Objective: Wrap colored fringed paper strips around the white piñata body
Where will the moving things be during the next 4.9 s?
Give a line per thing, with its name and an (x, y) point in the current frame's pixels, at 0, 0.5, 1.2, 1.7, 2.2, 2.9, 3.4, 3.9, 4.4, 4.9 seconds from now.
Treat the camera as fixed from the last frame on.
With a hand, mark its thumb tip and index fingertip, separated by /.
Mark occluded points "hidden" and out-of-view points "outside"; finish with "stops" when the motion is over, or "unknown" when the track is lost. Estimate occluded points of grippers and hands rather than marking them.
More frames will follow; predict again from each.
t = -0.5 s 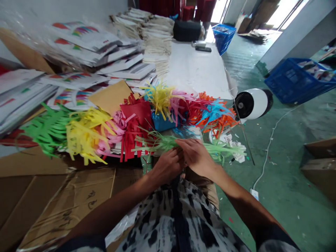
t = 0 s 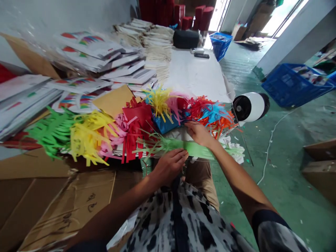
left hand: (184, 164)/(191, 156) (182, 165)/(188, 158) (178, 146)/(175, 147) (177, 146)/(174, 146) (184, 153)/(191, 151) (189, 152)/(190, 152) (184, 146)/(181, 147) (182, 144)/(179, 143) (165, 143)/(171, 146) (189, 147)/(187, 148)
right hand: (191, 129)/(183, 125) (196, 164)/(189, 157) (201, 149)/(201, 152) (199, 146)/(203, 150) (199, 155)/(192, 149) (203, 156)/(200, 150) (200, 148)/(202, 150) (201, 146)/(201, 145) (206, 155)/(199, 150) (199, 150)/(196, 148)

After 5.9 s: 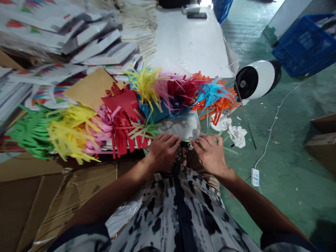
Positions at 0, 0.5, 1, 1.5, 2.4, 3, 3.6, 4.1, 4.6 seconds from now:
light green fringed paper tassel: (186, 141) (182, 149) (173, 169) (165, 150) (152, 144) (156, 137) (165, 154) (174, 185) (184, 212)
left hand: (178, 148)/(184, 140) (180, 155)/(182, 151) (184, 162)/(181, 164) (161, 132)/(160, 135) (157, 130)/(155, 135) (158, 137)/(157, 135) (156, 147)/(156, 148) unknown
right hand: (196, 146)/(189, 141) (189, 150)/(184, 147) (187, 152)/(179, 149) (170, 146)/(167, 142) (160, 75)/(160, 82) (168, 70)/(166, 68) (147, 123)/(146, 121) (165, 172)/(164, 165) (187, 197)/(181, 189)

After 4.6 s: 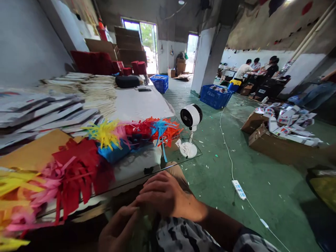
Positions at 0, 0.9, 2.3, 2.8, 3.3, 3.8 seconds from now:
light green fringed paper tassel: (143, 224) (141, 209) (135, 217) (141, 210) (135, 199) (125, 183)
right hand: (144, 207)/(138, 202) (149, 200)/(150, 201) (151, 201)/(152, 204) (151, 196)/(154, 197) (148, 187)/(149, 191) (134, 177)/(135, 179)

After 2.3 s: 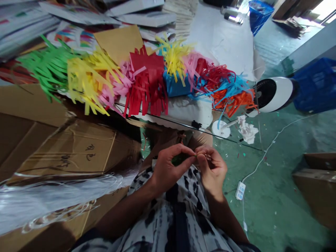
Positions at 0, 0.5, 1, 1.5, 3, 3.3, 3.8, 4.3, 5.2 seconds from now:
light green fringed paper tassel: (184, 158) (189, 157) (186, 147) (187, 129) (185, 24) (174, 53) (172, 56) stops
left hand: (197, 157)/(195, 158) (195, 156)/(195, 154) (195, 144)/(193, 142) (185, 128)/(184, 140) (141, 119)/(145, 123) (103, 117)/(111, 119) (23, 58)/(16, 58) (45, 63)/(35, 62) unknown
right hand: (199, 155)/(197, 157) (200, 151)/(199, 152) (199, 141)/(197, 144) (193, 122)/(191, 124) (178, 46)/(163, 22) (169, 77)/(165, 73) (159, 87)/(149, 79) (166, 110)/(163, 106) (173, 125)/(169, 119)

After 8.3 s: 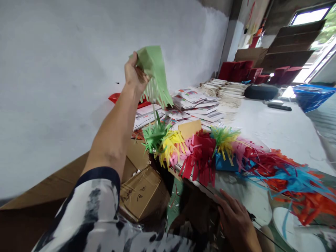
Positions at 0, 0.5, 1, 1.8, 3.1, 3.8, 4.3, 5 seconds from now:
light green fringed paper sheet: (153, 70) (218, 168) outside (251, 202) (245, 199) (250, 200) (255, 200) (256, 204)
left hand: (135, 51)/(146, 54) (230, 178)/(218, 177) outside (238, 211)/(245, 183) (235, 187)/(226, 188) (250, 209)/(258, 207) (251, 224)/(259, 217) (248, 223)/(257, 213)
right hand: (221, 206)/(216, 197) (260, 237)/(265, 205) outside (266, 199)/(266, 195) (262, 204)/(266, 211) (262, 203)/(266, 208) (276, 228)/(264, 209) (264, 230)/(256, 214)

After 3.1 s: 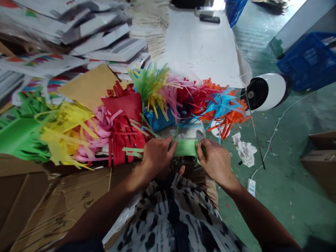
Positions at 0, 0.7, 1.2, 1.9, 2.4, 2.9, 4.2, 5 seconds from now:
light green fringed paper sheet: (185, 148) (189, 147) (191, 147) (193, 149) (190, 157) (187, 153) (190, 154) (189, 159)
left hand: (175, 142)/(169, 145) (188, 158)/(194, 151) (191, 167)/(196, 157) (188, 169)/(193, 157) (183, 163)/(188, 156) (177, 155)/(175, 156) (180, 165)/(191, 160) (183, 163)/(187, 161)
right hand: (198, 145)/(201, 147) (198, 143)/(201, 144) (206, 164)/(198, 152) (200, 165)/(194, 156) (194, 165)/(190, 153) (200, 156)/(200, 157) (206, 171)/(198, 159) (195, 163)/(192, 157)

